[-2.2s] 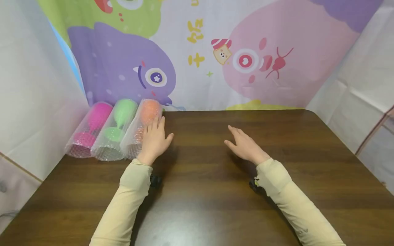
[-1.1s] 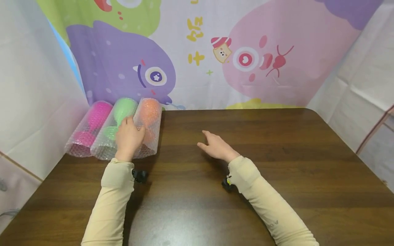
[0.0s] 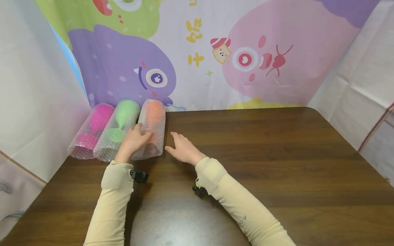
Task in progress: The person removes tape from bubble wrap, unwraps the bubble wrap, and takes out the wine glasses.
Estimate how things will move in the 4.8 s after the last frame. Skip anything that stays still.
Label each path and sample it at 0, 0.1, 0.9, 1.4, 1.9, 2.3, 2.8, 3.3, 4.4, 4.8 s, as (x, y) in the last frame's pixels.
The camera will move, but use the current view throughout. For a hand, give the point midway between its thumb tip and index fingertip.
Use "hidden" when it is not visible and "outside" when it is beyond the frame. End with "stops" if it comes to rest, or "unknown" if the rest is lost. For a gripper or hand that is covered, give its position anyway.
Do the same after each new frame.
orange wine glass: (153, 123) (153, 123) (158, 123) (158, 123) (164, 123) (168, 124) (176, 126) (187, 128) (199, 131) (202, 133)
clear bubble wrap sheet: (150, 130) (150, 130) (156, 129) (157, 129) (163, 129) (167, 130) (174, 132) (184, 135) (197, 138) (200, 140)
left hand: (147, 126) (147, 125) (150, 128) (152, 128) (158, 127) (162, 128) (169, 129) (178, 132) (191, 136) (195, 138)
right hand: (169, 138) (169, 138) (167, 137) (171, 133) (176, 133) (178, 132) (185, 130) (194, 127) (203, 126) (205, 128)

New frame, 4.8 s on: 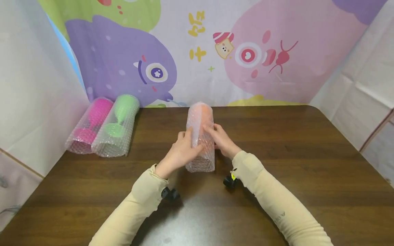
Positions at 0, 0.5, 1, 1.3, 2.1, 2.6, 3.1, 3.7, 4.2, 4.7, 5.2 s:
orange wine glass: (202, 130) (206, 133) (210, 135) (213, 137) (216, 139) stops
clear bubble wrap sheet: (201, 137) (205, 140) (210, 143) (212, 145) (216, 148) (217, 149) (217, 149) stops
left hand: (195, 135) (198, 138) (204, 142) (208, 145) (209, 150) (210, 151) (210, 151) (205, 144) (207, 128) (212, 121) (210, 122)
right hand: (206, 124) (209, 127) (212, 131) (215, 133) (219, 137) stops

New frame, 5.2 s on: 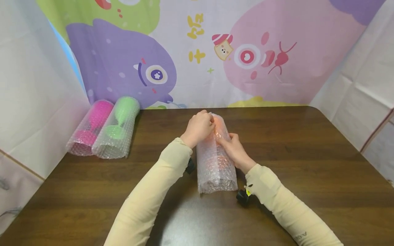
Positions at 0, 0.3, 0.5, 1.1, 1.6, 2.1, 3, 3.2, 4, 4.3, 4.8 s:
left hand: (210, 124) (209, 125) (209, 125) (212, 125) (217, 128) (215, 127) (205, 122) (205, 123) (202, 119) (202, 115) (203, 119)

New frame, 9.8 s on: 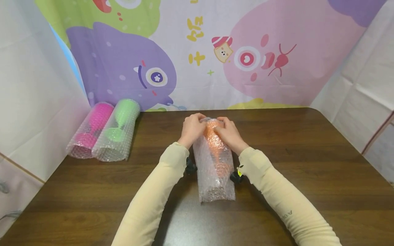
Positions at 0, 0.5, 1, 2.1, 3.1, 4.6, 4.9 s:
clear bubble wrap sheet: (214, 160) (214, 160) (213, 160) (210, 159) (205, 160) stops
left hand: (204, 120) (201, 119) (197, 120) (189, 120) (184, 123) (186, 121) (186, 119)

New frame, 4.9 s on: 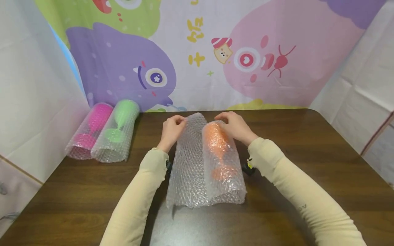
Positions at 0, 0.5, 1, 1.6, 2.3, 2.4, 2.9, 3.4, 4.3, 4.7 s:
orange wine glass: (220, 150) (220, 150) (222, 151) (224, 150) (227, 150) (228, 150) (230, 150) stops
left hand: (186, 120) (186, 120) (183, 122) (181, 124) (177, 126) (177, 126) (175, 128) (175, 129) stops
right hand: (214, 121) (207, 124) (208, 125) (210, 129) (217, 127) (218, 127) (221, 125) (225, 124) (231, 123) (234, 123)

